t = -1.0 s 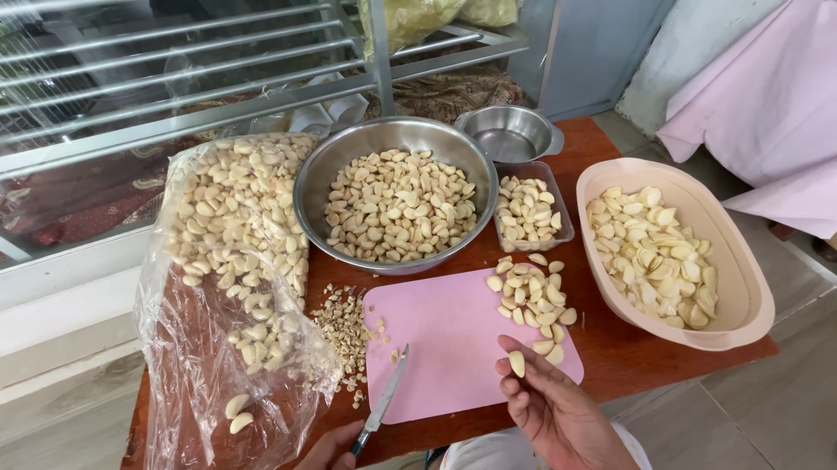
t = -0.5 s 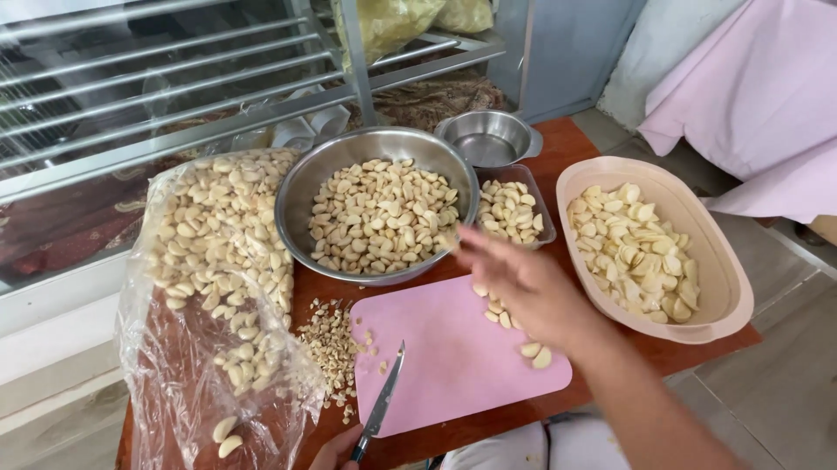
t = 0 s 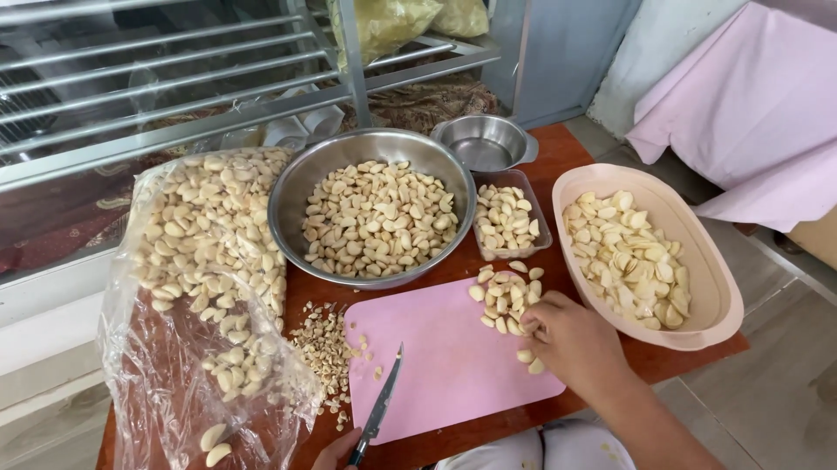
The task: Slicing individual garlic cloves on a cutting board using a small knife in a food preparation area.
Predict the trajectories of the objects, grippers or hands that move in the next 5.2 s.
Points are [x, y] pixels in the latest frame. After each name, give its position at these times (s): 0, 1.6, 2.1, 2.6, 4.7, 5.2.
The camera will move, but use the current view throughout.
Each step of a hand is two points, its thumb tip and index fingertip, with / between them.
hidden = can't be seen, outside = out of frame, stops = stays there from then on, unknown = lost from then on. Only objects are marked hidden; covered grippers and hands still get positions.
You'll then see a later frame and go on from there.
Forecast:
small knife: [379, 407] hidden hidden [402, 412] hidden hidden
peeled garlic clove: [527, 326] [536, 229] hidden hidden hidden hidden
peeled garlic clove: hidden hidden [533, 300] [523, 352] [472, 391] [472, 390]
right hand: [528, 342]/[528, 329] [542, 216]/[537, 190] [539, 310]/[518, 285] [533, 359]/[528, 327] [478, 406]/[471, 390] [478, 403]/[469, 388]

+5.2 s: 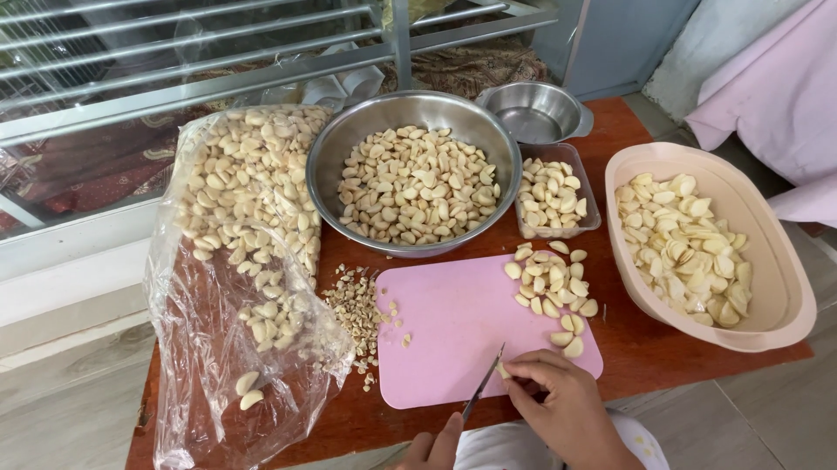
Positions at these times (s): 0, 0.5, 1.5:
small knife: hidden [465, 394] [388, 385]
right hand: [509, 383]/[501, 367] [507, 385]/[502, 374] [522, 370]/[510, 344]

